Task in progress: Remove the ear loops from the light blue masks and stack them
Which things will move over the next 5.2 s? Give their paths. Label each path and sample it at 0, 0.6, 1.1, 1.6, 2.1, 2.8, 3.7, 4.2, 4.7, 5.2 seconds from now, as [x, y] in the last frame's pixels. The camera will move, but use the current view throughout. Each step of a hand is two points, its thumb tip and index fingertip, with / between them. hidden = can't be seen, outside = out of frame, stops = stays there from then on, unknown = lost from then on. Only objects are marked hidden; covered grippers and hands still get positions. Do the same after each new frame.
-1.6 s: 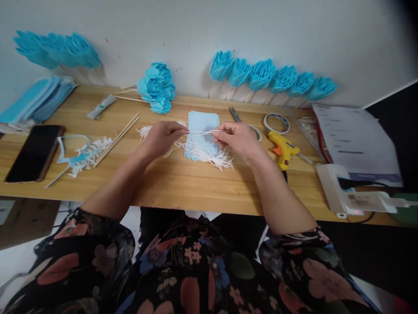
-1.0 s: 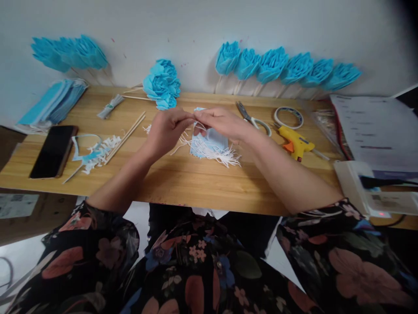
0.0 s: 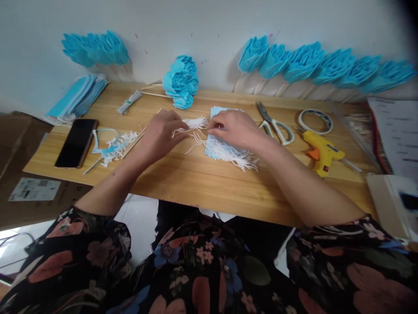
few white ear loops: [196, 142] [196, 142] [196, 148] [197, 153] [223, 140] [216, 122] [220, 125] [212, 125] [212, 124] [219, 124]
left hand: [188, 134]/[189, 129] [192, 137]/[193, 139] [187, 127]/[188, 129] [191, 144]/[191, 143] [217, 141]/[211, 151] [219, 120]/[211, 131] [218, 119]/[213, 129] [216, 112]/[213, 120] [215, 104]/[211, 115] [220, 109]/[215, 120]
right hand: [207, 130]/[207, 132] [216, 153]/[213, 140] [220, 103]/[208, 118] [205, 146]/[207, 146] [218, 121]/[219, 131] [218, 123]/[220, 113] [221, 122]/[222, 116] [217, 127]/[220, 115] [213, 131]/[212, 118] [215, 127]/[218, 124]

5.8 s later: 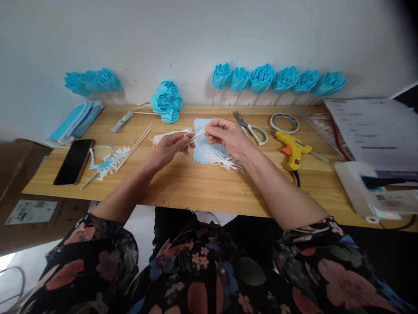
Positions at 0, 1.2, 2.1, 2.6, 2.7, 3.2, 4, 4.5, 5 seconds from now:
few white ear loops: [197, 135] [195, 140] [199, 138] [199, 134] [197, 137] [168, 122] hidden hidden hidden
tangled bunch of white ear loops: [219, 158] [219, 158] [219, 158] [219, 158] [219, 158] [219, 158] [219, 158] [216, 157] [213, 134]
left hand: [194, 137]/[196, 143] [199, 134]/[194, 142] [204, 137]/[196, 150] [202, 136]/[197, 146] [201, 133]/[197, 143] [158, 125]/[158, 131] [156, 132]/[155, 122] [205, 145]/[209, 141] [203, 133]/[207, 129]
right hand: [202, 128]/[207, 130] [196, 132]/[202, 134] [197, 132]/[202, 134] [197, 134]/[196, 128] [195, 131]/[196, 132] [181, 117]/[183, 119] [203, 130]/[198, 128] [223, 155]/[221, 156] [217, 133]/[219, 129]

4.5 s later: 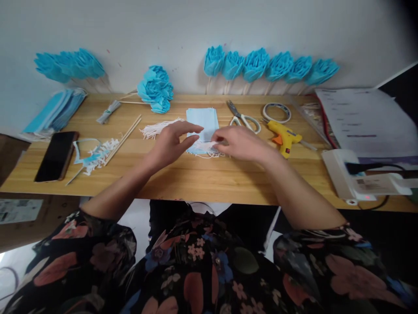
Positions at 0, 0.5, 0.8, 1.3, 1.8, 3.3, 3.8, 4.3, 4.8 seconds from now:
tangled bunch of white ear loops: [209, 147] [206, 123] [202, 120] [189, 157] [201, 181] stops
white ear loop: hidden hidden [225, 141] [209, 136] [207, 137] [205, 130] [208, 129] [191, 105] [200, 117]
left hand: [197, 135]/[202, 131] [195, 123]/[200, 119] [181, 111]/[187, 111] [190, 130]/[194, 136] [206, 139]/[209, 133] [203, 132]/[208, 121] [204, 133]/[205, 140] [193, 111]/[193, 121] [202, 122]/[200, 130]
right hand: [216, 146]/[214, 147] [209, 122]/[212, 118] [214, 115]/[216, 115] [210, 147]/[213, 146] [207, 140]/[210, 141] [205, 134]/[208, 140] [203, 130]/[212, 138] [211, 112]/[208, 113] [200, 122]/[198, 126]

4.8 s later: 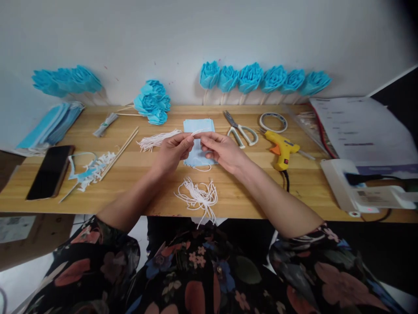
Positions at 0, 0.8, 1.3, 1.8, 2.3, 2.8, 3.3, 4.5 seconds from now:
white ear loop: [197, 133] [204, 138] [210, 132] [200, 137] [199, 139] [202, 136] [200, 135] [200, 139]
left hand: [199, 138]/[197, 143] [202, 143]/[204, 145] [202, 143]/[204, 148] [199, 138]/[199, 145] [194, 134]/[194, 141] [202, 142]/[201, 147] [198, 138]/[200, 146] [201, 146]/[200, 155]
right hand: [197, 136]/[195, 139] [197, 133]/[201, 146] [208, 125]/[206, 128] [203, 131]/[200, 134] [206, 129]/[203, 132] [203, 129]/[203, 132] [204, 132]/[205, 136] [200, 135]/[201, 137]

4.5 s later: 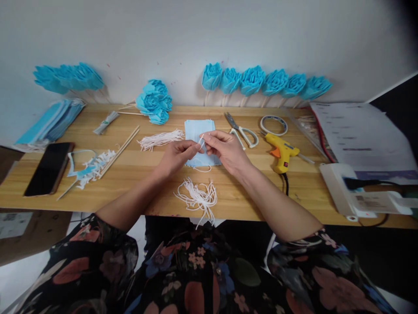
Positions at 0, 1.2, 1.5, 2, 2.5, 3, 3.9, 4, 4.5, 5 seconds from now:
tangled bunch of white ear loops: [199, 196] [199, 196] [199, 196] [199, 196] [199, 196] [199, 196] [199, 196] [199, 196] [199, 168] [203, 140]
white ear loop: [201, 140] [163, 126] [160, 123] [165, 135] hidden hidden hidden hidden hidden hidden
white ear loop: [204, 170] [204, 170] [204, 170] [204, 170] [203, 173] [186, 140] hidden hidden hidden hidden
left hand: [202, 147]/[201, 156] [160, 128]/[160, 134] [157, 126]/[155, 132] [156, 135]/[155, 135] [182, 157]/[185, 157] [182, 142]/[182, 141] [148, 135]/[147, 132] [146, 139]/[147, 134] [194, 154]/[198, 152] [197, 139]/[201, 127]
right hand: [201, 135]/[202, 138] [167, 117]/[170, 111] [156, 120]/[161, 129] [174, 132]/[170, 131] [206, 171]/[207, 174] [179, 142]/[184, 142] [179, 141]/[175, 138] [188, 156]/[186, 156] [202, 166]/[204, 169] [205, 138]/[206, 132]

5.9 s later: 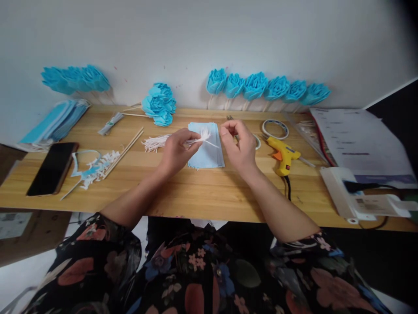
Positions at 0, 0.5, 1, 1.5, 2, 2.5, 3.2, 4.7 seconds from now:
tangled bunch of white ear loops: [201, 139] [207, 138] [209, 139] [205, 138] [203, 141] [202, 144] [203, 143] [203, 148]
left hand: [199, 141]/[200, 141] [199, 141]/[201, 142] [205, 140]/[203, 145] [201, 142]/[199, 146] [201, 142]/[199, 146] [205, 142]/[202, 146] [201, 144]/[197, 149] [201, 148]/[198, 153]
right hand: [221, 129]/[220, 134] [213, 130]/[209, 139] [208, 139]/[212, 138] [226, 124]/[224, 124] [209, 141]/[209, 144] [208, 145]/[207, 152] [210, 141]/[208, 144] [207, 143]/[208, 150]

